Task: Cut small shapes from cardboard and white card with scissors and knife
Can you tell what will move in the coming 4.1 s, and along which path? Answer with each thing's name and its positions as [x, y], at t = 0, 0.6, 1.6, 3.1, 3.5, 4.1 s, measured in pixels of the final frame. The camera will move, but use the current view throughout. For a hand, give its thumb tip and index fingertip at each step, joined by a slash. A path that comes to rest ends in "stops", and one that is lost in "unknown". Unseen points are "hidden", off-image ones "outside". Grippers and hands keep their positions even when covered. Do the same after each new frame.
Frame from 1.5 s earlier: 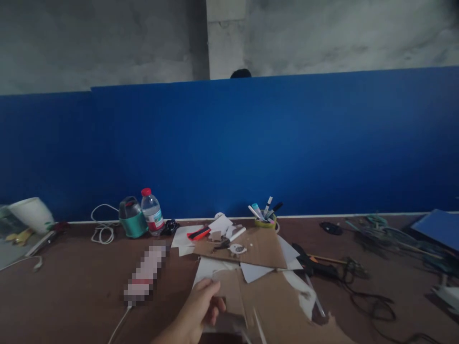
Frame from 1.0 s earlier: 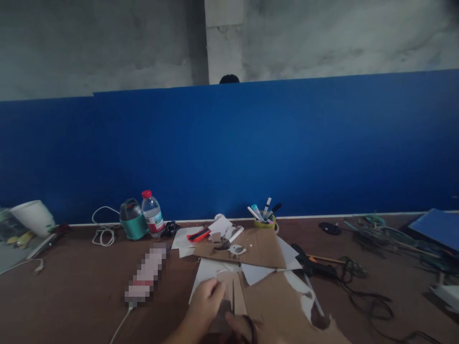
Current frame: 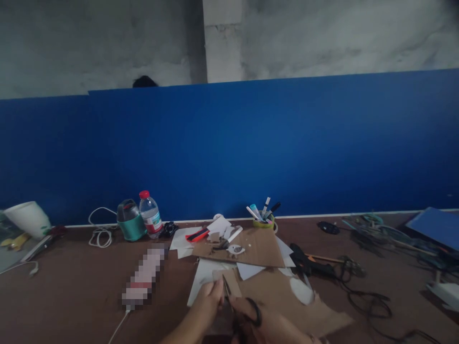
black-handled scissors: [232, 304] [232, 296] [230, 295] [231, 293] [233, 293] [234, 284]
large brown cardboard sheet: [280, 303] [276, 297] [274, 294] [275, 294] [274, 294] [273, 285]
left hand: [224, 274]/[220, 298] [225, 273]/[221, 295] [217, 268]/[220, 282] stops
right hand: [230, 295]/[223, 322] [231, 291]/[233, 327] [227, 295]/[226, 321] [231, 288]/[229, 320] [226, 298]/[234, 321] [226, 292]/[233, 308]

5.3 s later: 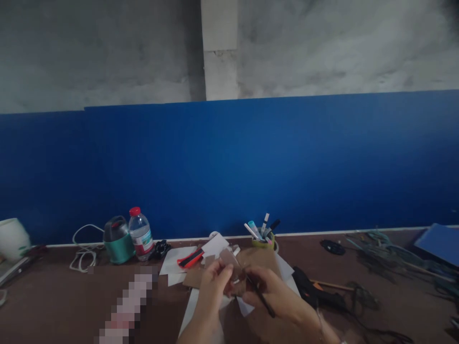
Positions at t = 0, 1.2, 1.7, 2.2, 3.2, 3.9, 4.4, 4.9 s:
black-handled scissors: [252, 285] [248, 279] stops
small brown cardboard piece: [232, 268] [229, 261] [227, 260] [229, 266] [233, 271] [235, 274] [239, 278] [241, 277]
left hand: [234, 264]/[230, 273] [233, 262]/[230, 267] [232, 261]/[229, 265] [234, 264]/[232, 269] [234, 262]/[233, 272] [237, 265]/[235, 273] [237, 268]/[237, 275] [240, 270]/[238, 279]

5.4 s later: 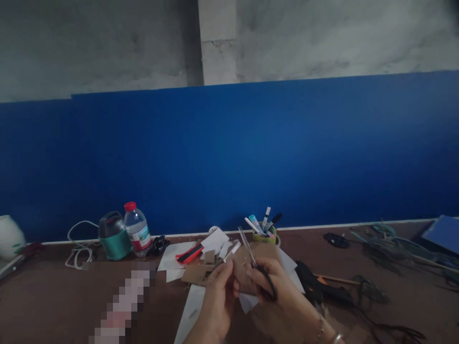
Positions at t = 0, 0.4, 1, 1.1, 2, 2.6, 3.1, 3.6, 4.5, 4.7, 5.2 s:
black-handled scissors: [253, 262] [251, 269] [247, 273] stops
small brown cardboard piece: [240, 269] [228, 256] [227, 254] [227, 254] [226, 254] [228, 255] [228, 255] [229, 257] [231, 263] [237, 270] [238, 272]
right hand: [242, 269]/[250, 280] [240, 283]/[244, 282] [243, 291]/[240, 292] [242, 291]/[238, 292] unknown

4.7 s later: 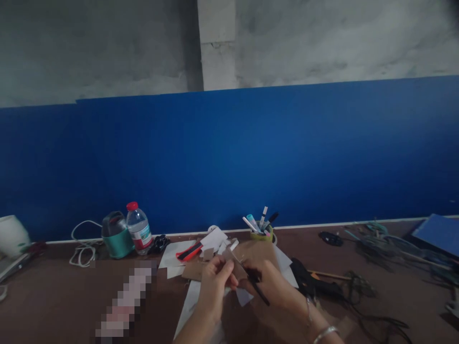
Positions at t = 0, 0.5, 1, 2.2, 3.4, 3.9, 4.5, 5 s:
black-handled scissors: [247, 272] [247, 271] [249, 271] [249, 261] [247, 272] stops
small brown cardboard piece: [235, 266] [235, 268] [237, 268] [230, 260] [228, 251] stops
right hand: [245, 285]/[241, 287] [244, 283]/[241, 285] [249, 285]/[243, 285] [241, 265]/[248, 274] [245, 287]/[239, 288] [245, 286]/[244, 288] [240, 282]/[240, 286] [240, 281]/[239, 285]

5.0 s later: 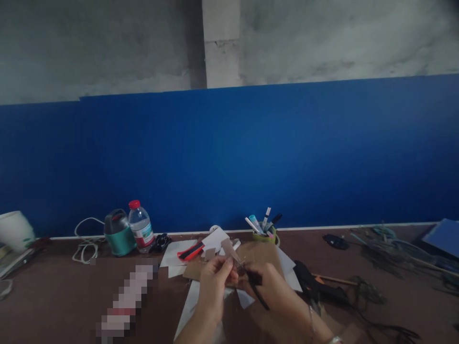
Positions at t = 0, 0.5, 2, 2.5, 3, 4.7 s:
small brown cardboard piece: [229, 251] [228, 252] [233, 258] [235, 265] [234, 266] [238, 271]
left hand: [235, 258]/[232, 267] [231, 255]/[229, 265] [234, 258]/[231, 268] [235, 259]/[232, 271] [233, 259]/[231, 270] [239, 263]/[233, 278]

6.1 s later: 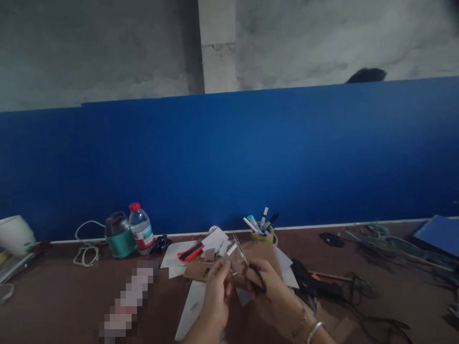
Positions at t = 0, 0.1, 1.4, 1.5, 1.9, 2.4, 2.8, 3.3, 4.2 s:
black-handled scissors: [247, 265] [249, 264] [247, 266] [246, 269] [244, 275] stops
small brown cardboard piece: [233, 263] [232, 263] [225, 251] [222, 250] [226, 251] stops
right hand: [241, 272]/[244, 279] [243, 269]/[246, 277] [238, 278]/[241, 280] [240, 284]/[240, 285] [243, 291]/[240, 292] [242, 288]/[240, 293] [240, 288]/[239, 290] [240, 289]/[238, 290] [237, 284]/[239, 292]

